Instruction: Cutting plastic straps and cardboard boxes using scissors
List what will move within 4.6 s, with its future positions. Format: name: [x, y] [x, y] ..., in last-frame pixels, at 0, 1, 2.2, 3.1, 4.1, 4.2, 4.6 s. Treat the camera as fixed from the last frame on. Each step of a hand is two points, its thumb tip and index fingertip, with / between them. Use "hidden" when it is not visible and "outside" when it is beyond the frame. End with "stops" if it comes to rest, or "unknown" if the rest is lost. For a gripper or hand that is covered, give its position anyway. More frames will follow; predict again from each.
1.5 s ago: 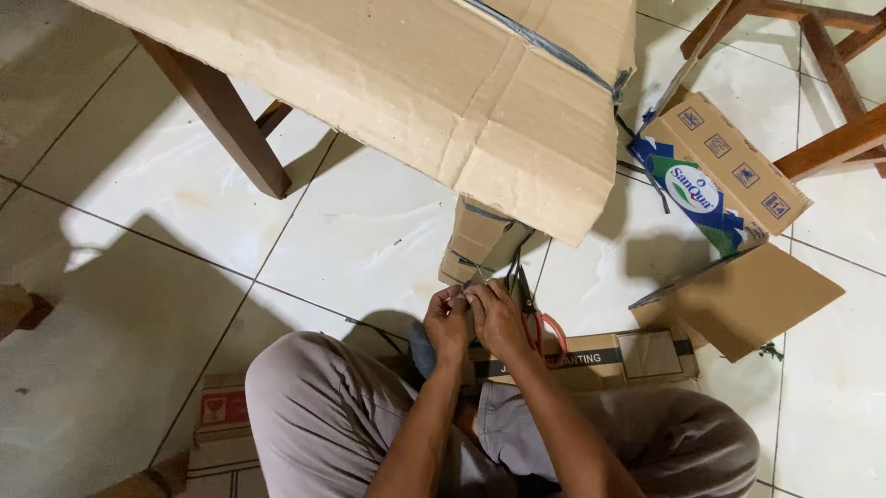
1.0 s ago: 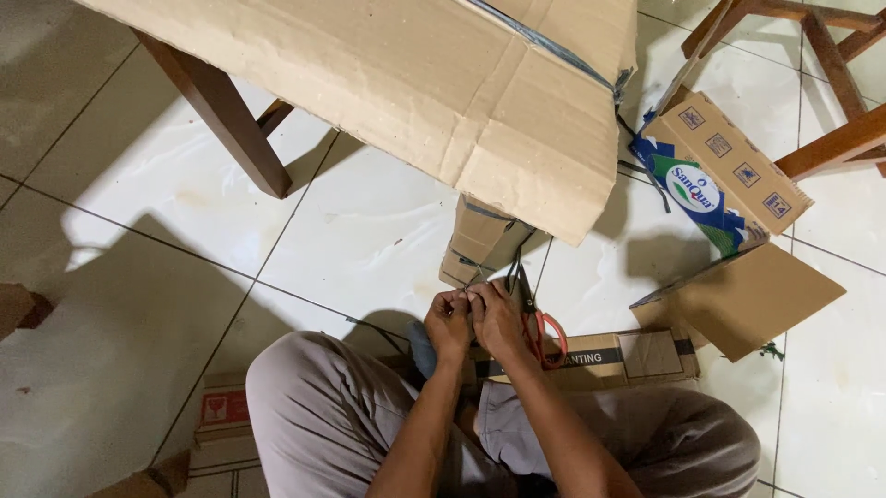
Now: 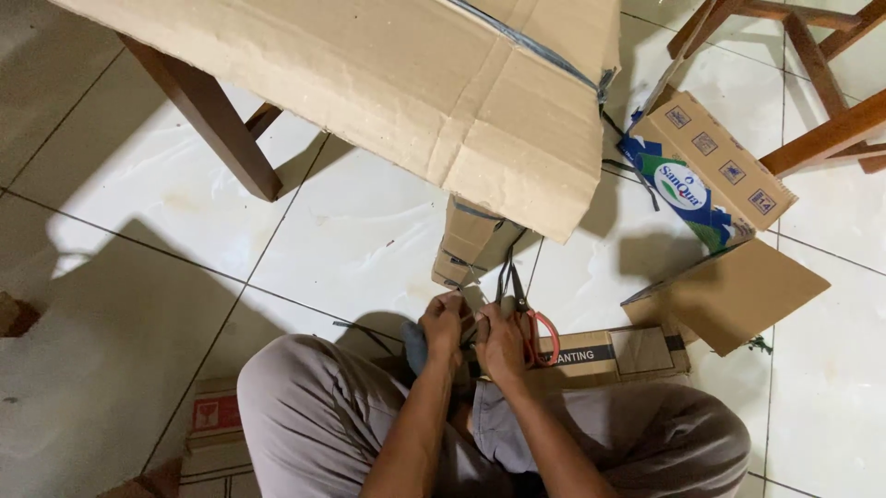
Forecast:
orange-handled scissors: [526, 311] [526, 311] [525, 311] [503, 341] [503, 325] [504, 325] [508, 332]
right hand: [481, 319]/[479, 322] [452, 345]/[463, 355] [522, 337]/[538, 323] [497, 359]/[502, 339] [500, 335]/[498, 316] [501, 338]/[498, 318] [508, 349]/[504, 326]

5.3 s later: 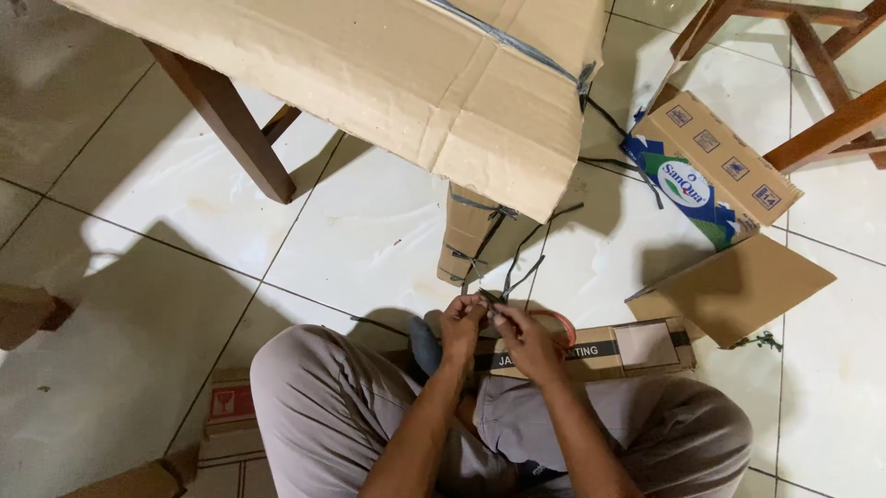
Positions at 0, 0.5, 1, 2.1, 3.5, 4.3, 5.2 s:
orange-handled scissors: [543, 321] [523, 328] [523, 328] [523, 328] [523, 328] [523, 328] [519, 336]
cardboard-wrapped wooden chair: [381, 72] [370, 58] [379, 39] [460, 52] [522, 38] [560, 49] [538, 67]
left hand: [483, 303]/[482, 301] [461, 280]/[431, 252] [464, 276]/[456, 224] [450, 255]/[440, 229] [396, 226]/[354, 192] [462, 273]/[445, 231] [475, 281]/[452, 253]
right hand: [500, 321]/[495, 309] [503, 311]/[491, 311] [453, 249]/[492, 243] [546, 253]/[571, 242] [592, 206]/[612, 212] [443, 289]/[453, 275] [514, 322]/[521, 318]

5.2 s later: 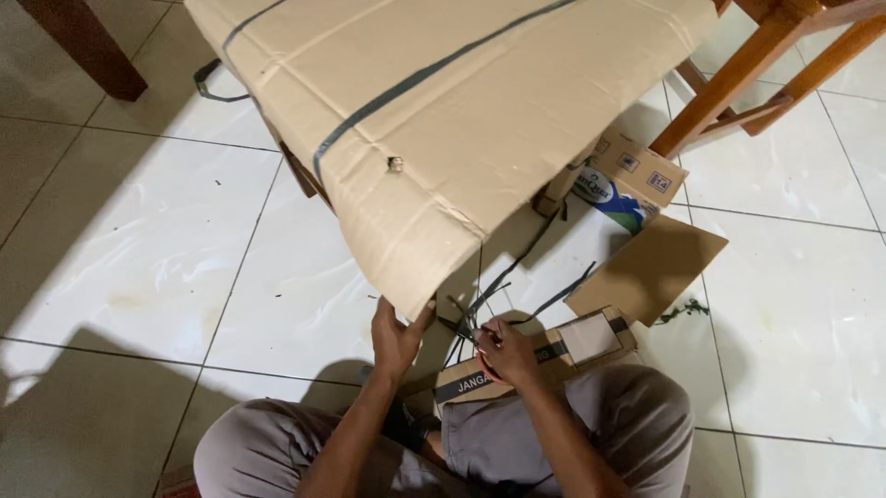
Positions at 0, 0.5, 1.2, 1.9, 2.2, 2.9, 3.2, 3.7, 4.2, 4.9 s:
cardboard-wrapped wooden chair: [443, 97] [441, 95] [441, 86] [421, 99] [397, 122] [311, 57] [294, 61] [283, 93] stops
flattened SanQua cardboard box: [637, 214] [637, 214] [637, 214] [637, 214] [637, 214] [637, 214] [637, 214] [637, 214] [637, 214] [578, 167]
left hand: [430, 305]/[404, 283] [387, 274]/[368, 264] [400, 300]/[407, 248] [402, 295]/[413, 268] [394, 295]/[396, 270] [372, 260]/[356, 236] [386, 287]/[372, 240] [458, 333]/[457, 320] [457, 331]/[461, 330] [465, 332]/[467, 324]
right hand: [478, 335]/[484, 330] [402, 318]/[429, 290] [406, 323]/[424, 297] [416, 307]/[433, 284] [415, 305]/[431, 283] [387, 272]/[411, 288] [403, 282]/[418, 268] [463, 343]/[464, 321] [471, 332]/[487, 314] [524, 295]/[532, 270]

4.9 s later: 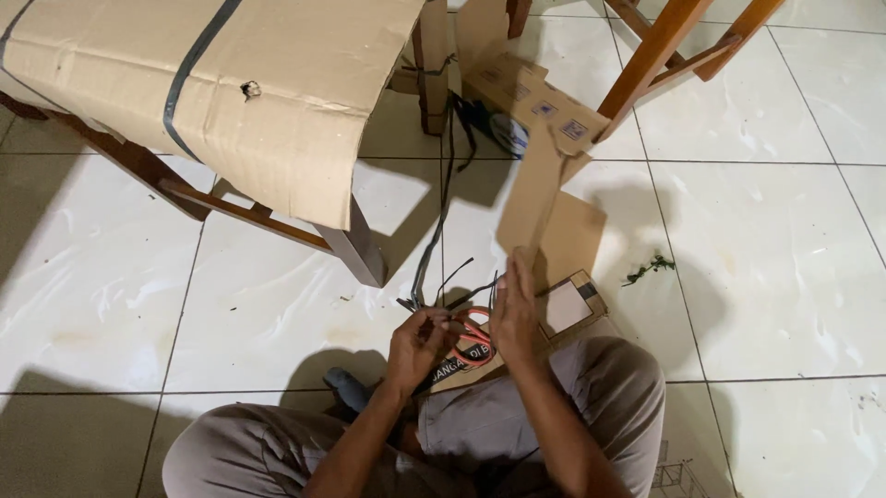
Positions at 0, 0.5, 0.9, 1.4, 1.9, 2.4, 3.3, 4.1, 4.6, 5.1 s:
orange-handled scissors: [461, 332] [461, 332] [461, 332] [459, 350] [491, 321] [489, 298] [519, 295] [512, 338] [513, 330] [498, 323]
flattened SanQua cardboard box: [540, 145] [467, 166] [461, 172] [447, 183] [444, 185] [428, 185] [455, 193] [497, 219] [498, 209] [495, 198]
left hand: [449, 324]/[450, 316] [453, 336]/[447, 299] [399, 284]/[405, 283] [364, 273]/[372, 272] [342, 279]/[351, 264] [320, 268]/[341, 282] [354, 283]/[362, 266] [393, 256]/[393, 260] [402, 250]/[385, 256] [391, 263]/[399, 288]
right hand: [504, 281]/[509, 255] [427, 311]/[424, 286] [458, 306]/[452, 306] [480, 354]/[484, 322] [490, 318]/[492, 324] [485, 318]/[494, 308] [497, 297]/[515, 295] [485, 331]/[500, 324] [481, 318]/[507, 327] [487, 330]/[482, 338]

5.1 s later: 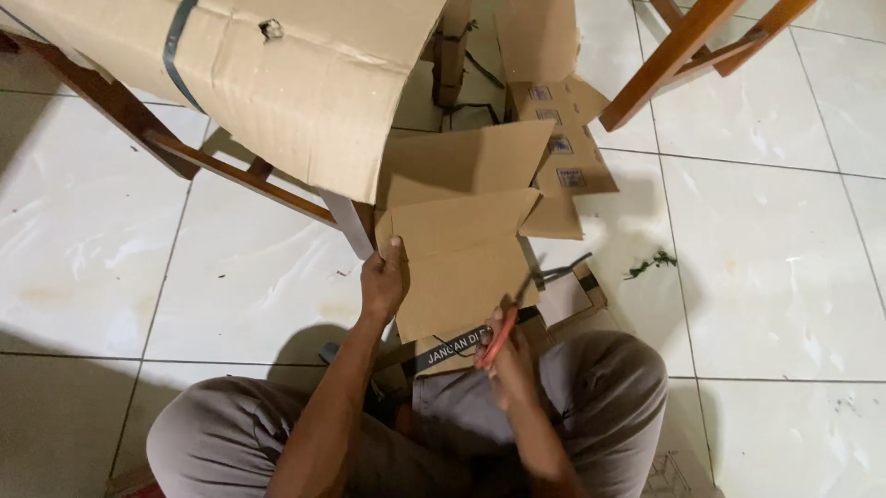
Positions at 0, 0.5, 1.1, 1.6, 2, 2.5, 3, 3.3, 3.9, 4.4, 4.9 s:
orange-handled scissors: [512, 311] [515, 367] [503, 443] [492, 469] [494, 465] [491, 435] [495, 431] [495, 426] [498, 417] [494, 404] [497, 399]
flattened SanQua cardboard box: [515, 180] [522, 150] [526, 222] [528, 228] [521, 222] [516, 213] [516, 219] stops
left hand: [396, 242]/[402, 269] [413, 209]/[409, 253] [409, 282]/[405, 320] [407, 287]/[407, 318] [400, 285]/[401, 319] [398, 277]/[398, 313] [400, 279]/[399, 313] [402, 281]/[400, 317] stops
right hand: [493, 316]/[487, 324] [519, 387]/[494, 385] [505, 475]/[485, 455] outside/[494, 481] [495, 497]/[482, 475] [492, 463]/[474, 442] [493, 456]/[480, 437] [495, 451]/[478, 436] [493, 441]/[478, 429] [487, 425]/[472, 421] [493, 419]/[474, 417]

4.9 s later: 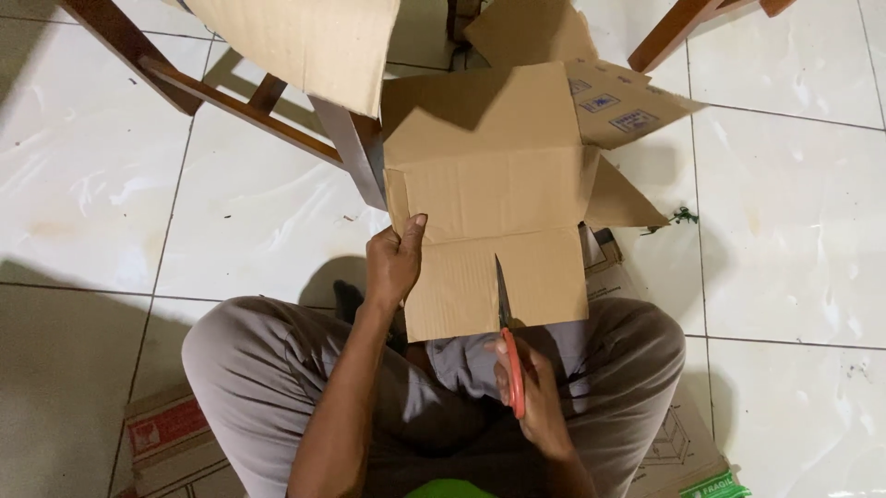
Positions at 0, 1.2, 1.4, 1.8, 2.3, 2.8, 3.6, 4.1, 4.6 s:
orange-handled scissors: [507, 333] [519, 361] [511, 350] [506, 332] [497, 335] [505, 333] [501, 325] stops
flattened SanQua cardboard box: [536, 158] [539, 171] [535, 173] [535, 170] [536, 181] [539, 175] [529, 174] [537, 176] [541, 182]
left hand: [419, 220]/[418, 256] [431, 249]/[431, 269] [430, 249]/[432, 268] [428, 249]/[435, 261] [430, 252]/[435, 267] [438, 259]/[436, 280] [426, 249]/[430, 264] [430, 255]/[429, 278] [430, 262]/[425, 289]
right hand: [502, 350]/[483, 351] [523, 373]/[499, 383] [521, 358]/[490, 370] [505, 346]/[481, 350] [493, 355]/[476, 358] [495, 359]/[526, 345] [503, 349]/[494, 335] [499, 342]/[498, 322] [503, 339]/[501, 312]

